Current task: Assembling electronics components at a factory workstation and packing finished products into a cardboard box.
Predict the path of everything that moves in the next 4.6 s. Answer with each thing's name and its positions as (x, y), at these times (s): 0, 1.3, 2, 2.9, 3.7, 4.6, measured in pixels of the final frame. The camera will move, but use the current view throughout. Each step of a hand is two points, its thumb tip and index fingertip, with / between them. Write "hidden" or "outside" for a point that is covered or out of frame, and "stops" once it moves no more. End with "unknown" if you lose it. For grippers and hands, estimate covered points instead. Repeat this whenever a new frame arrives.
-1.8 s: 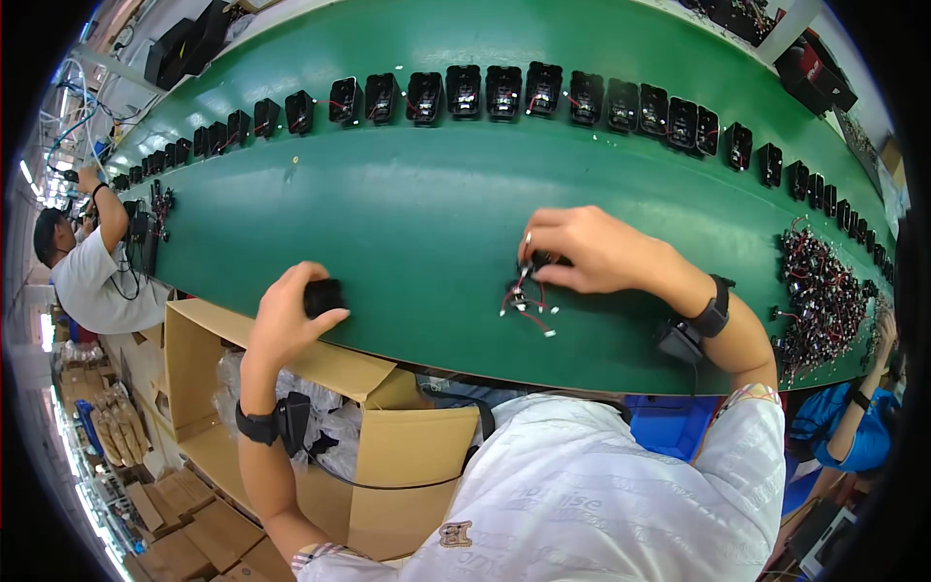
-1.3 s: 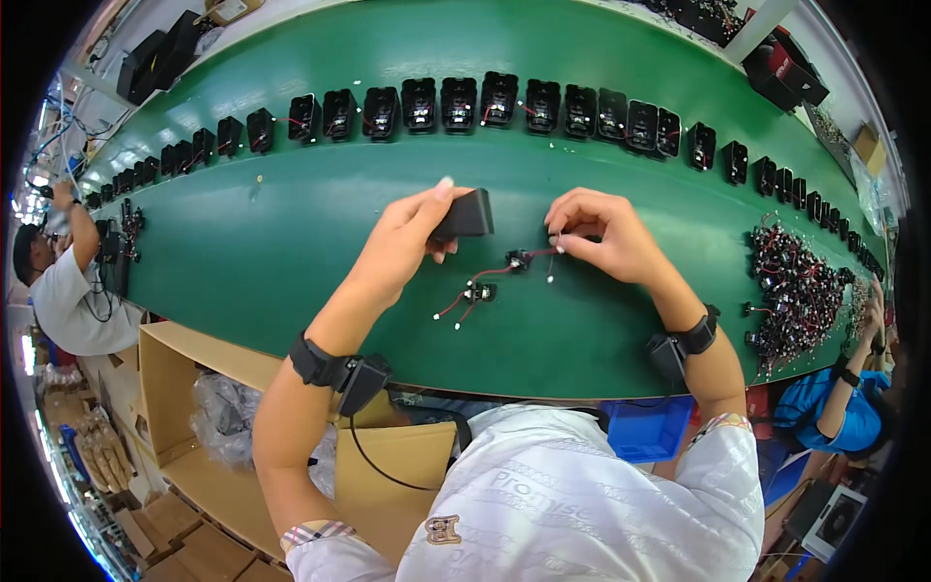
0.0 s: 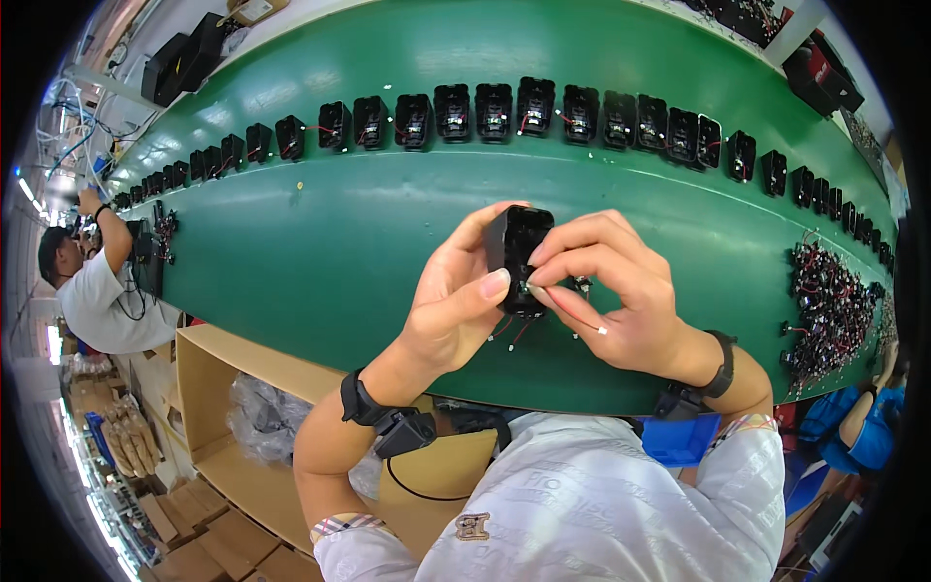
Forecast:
black plastic housing: (519, 258) (541, 263) (545, 262) (660, 210) (756, 166) hidden
small circuit board with red wire: (531, 285) (549, 292) (567, 277) (661, 224) hidden hidden
left hand: (504, 284)/(515, 200) (546, 296)/(548, 216) (553, 266)/(538, 233) (448, 275)/(437, 283) (372, 433)/(340, 409) (390, 437)/(378, 417)
right hand: (545, 290)/(549, 276) (561, 298)/(577, 286) (570, 326)/(570, 291) (675, 262)/(673, 232) (750, 194)/(752, 176) (722, 182)/(735, 153)

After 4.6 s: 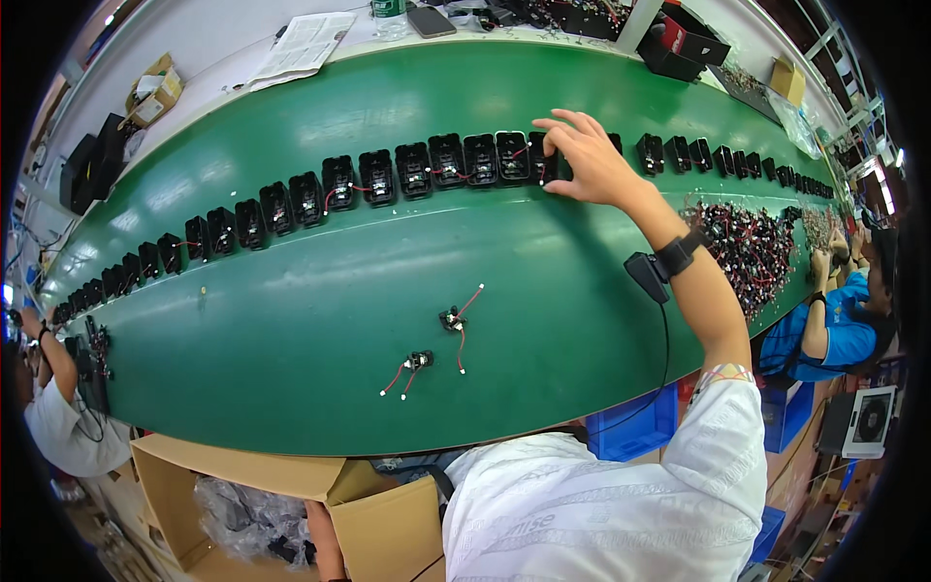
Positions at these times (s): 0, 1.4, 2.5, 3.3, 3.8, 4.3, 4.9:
black plastic housing: hidden hidden (279, 571) (357, 307) (264, 371) (276, 550) (407, 309)
black plastic housing: hidden hidden outside (387, 350) (387, 350) (387, 350) hidden
small circuit board with red wire: (452, 320) (452, 320) (452, 320) (492, 280) (479, 284) (495, 245) (486, 308)
clear plastic bag: hidden hidden (292, 558) (363, 295) (307, 375) (239, 515) hidden
left hand: (331, 505)/(314, 490) (368, 448)/(354, 426) outside/(272, 539) (385, 311)/(351, 281) (287, 372)/(271, 361) (282, 536)/(263, 539) (365, 275)/(421, 282)
right hand: (554, 182)/(556, 149) (612, 176)/(608, 148) (515, 324)/(481, 300) (501, 288)/(494, 269) (492, 287)/(478, 279) (504, 248)/(491, 236) (503, 301)/(503, 291)

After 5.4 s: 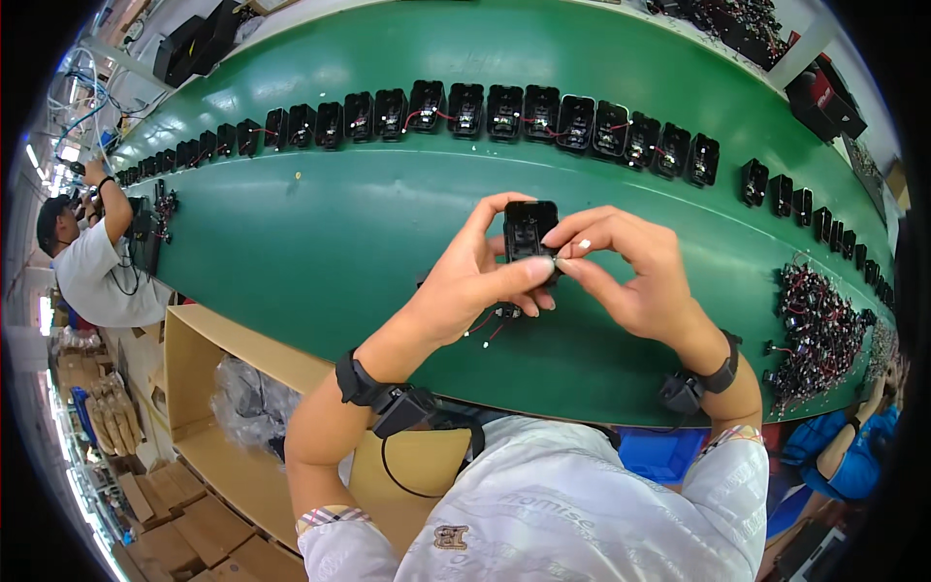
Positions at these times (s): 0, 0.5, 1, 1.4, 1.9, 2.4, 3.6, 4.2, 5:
black plastic housing: (531, 240) (528, 237) (546, 245) (555, 253) (564, 261) (576, 265) (604, 288) (630, 277) (686, 202)
small circuit board with red wire: (554, 263) (565, 245) (559, 269) (563, 278) (569, 285) (584, 285) (602, 288) hidden hidden
left hand: (543, 264)/(532, 208) (535, 261)/(522, 201) (550, 267)/(535, 197) (554, 270)/(541, 210) (567, 278)/(550, 214) (584, 280)/(565, 221) (604, 291)/(587, 239) (594, 284)/(566, 266) (524, 301)/(509, 249)
right hand: (572, 258)/(576, 250) (579, 249)/(582, 236) (573, 270)/(582, 258) (574, 285)/(590, 275) (580, 293)/(596, 282) (587, 283)/(596, 274) (602, 303)/(612, 291) (664, 293)/(611, 273) (672, 249)/(683, 220)

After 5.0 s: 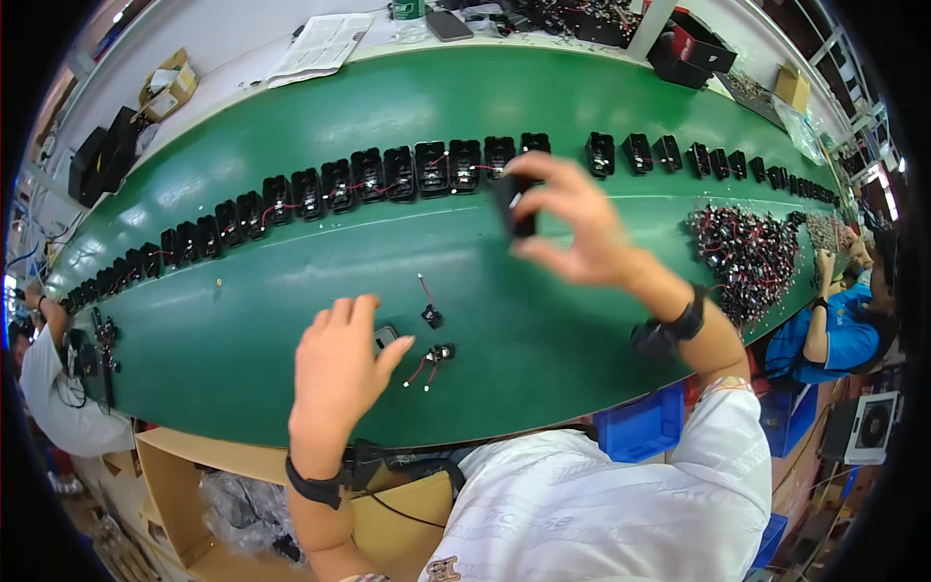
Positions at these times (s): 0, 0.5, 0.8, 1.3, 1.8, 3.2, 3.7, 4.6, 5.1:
black plastic housing: (515, 205) (573, 157) (551, 163) stops
black plastic housing: (386, 340) (388, 337) (381, 310) (384, 273) (401, 271) (435, 275) (448, 293) (459, 301) (474, 305)
small circuit board with red wire: (431, 314) (431, 314) (431, 314) (445, 307) (448, 269) (471, 251) (466, 292) (470, 298) hidden
left hand: (404, 349)/(373, 308) (385, 365)/(365, 322) (382, 337)/(360, 308) (387, 264)/(367, 244) (370, 257)/(398, 243) (442, 303)/(414, 228) (469, 329)/(439, 271) (482, 328)/(452, 272) (481, 323)/(477, 265)
right hand: (527, 252)/(527, 221) (582, 179)/(577, 158) (550, 239)/(547, 219) (442, 317)/(449, 294) (454, 278)/(444, 256) (484, 252)/(487, 245) (479, 301)/(482, 284) (484, 307)/(490, 290) (490, 295)/(487, 289)

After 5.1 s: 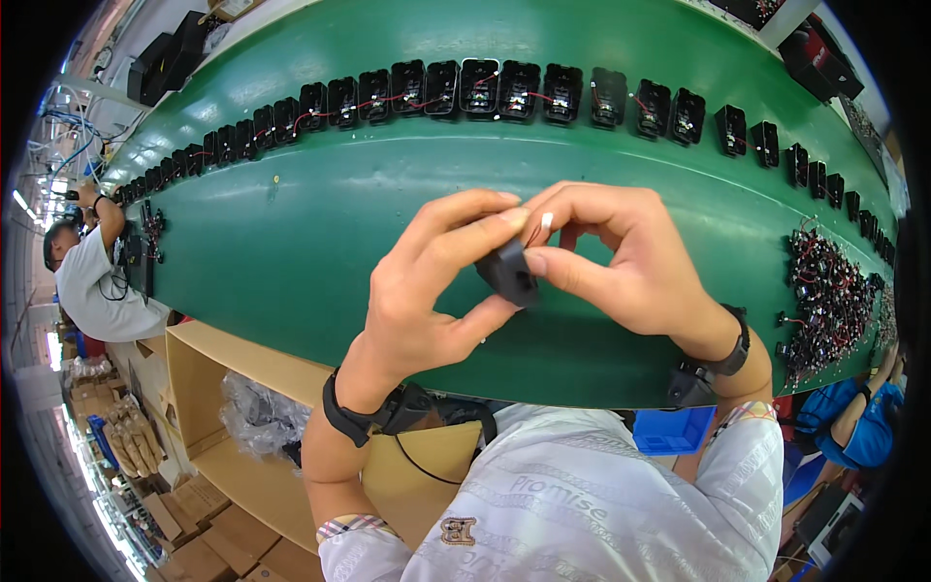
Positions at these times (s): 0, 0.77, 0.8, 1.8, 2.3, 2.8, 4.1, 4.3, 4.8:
black plastic housing: (509, 269) (514, 262) (513, 262) (559, 278) (565, 277) (655, 165) (704, 121) stops
small circuit board with red wire: (522, 294) (522, 294) (522, 294) (522, 294) (522, 294) (522, 294) (522, 294) (536, 289) (616, 220)
left hand: (517, 289)/(520, 221) (522, 280)/(537, 205) (525, 281)/(538, 205) (562, 308)/(580, 227) (568, 307)/(585, 225) (568, 322)/(580, 225) (525, 340)/(530, 248) (488, 344)/(479, 258) (334, 449)/(327, 453)
right hand: (531, 261)/(530, 252) (563, 261)/(511, 261) (563, 259)/(510, 260) (598, 267)/(547, 273) (599, 265)/(582, 288) (654, 219)/(666, 192) (695, 205)/(692, 164) (563, 327)/(542, 294) (577, 273)/(574, 258)

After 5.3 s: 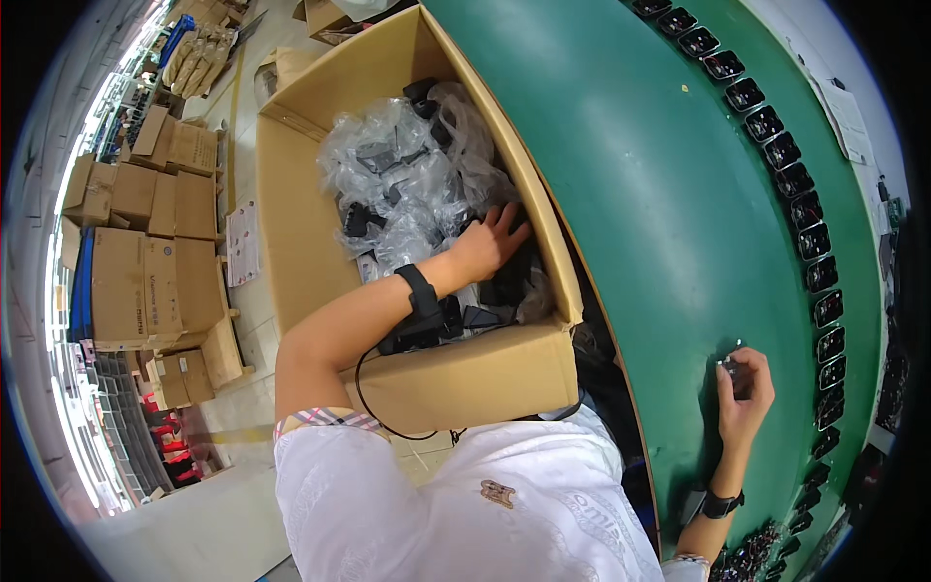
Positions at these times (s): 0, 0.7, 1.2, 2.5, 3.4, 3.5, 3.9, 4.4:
black plastic housing: hidden (455, 200) (723, 225) (762, 377) (753, 390) (752, 397) (747, 422) (750, 425)
black plastic housing: hidden (441, 247) (712, 279) (796, 333) stops
black plastic housing: hidden (452, 226) (710, 261) (768, 320) stops
small circuit board with red wire: (735, 370) (734, 375) (738, 378) (765, 408) (770, 437) (776, 434) (769, 456) (769, 458)
left hand: (498, 257)/(526, 224) (469, 241)/(472, 194) (677, 294)/(721, 255) (769, 385)/(776, 361) (762, 393)/(768, 376) (762, 398)/(766, 383) (757, 420)/(761, 412) (756, 432)/(764, 415)
right hand: (724, 370)/(736, 361) (716, 376)/(733, 367) (714, 372)/(728, 363) (742, 406)/(755, 398) (754, 426)/(761, 420) (749, 432)/(756, 428) (734, 447)/(746, 451) (728, 451)/(752, 446)

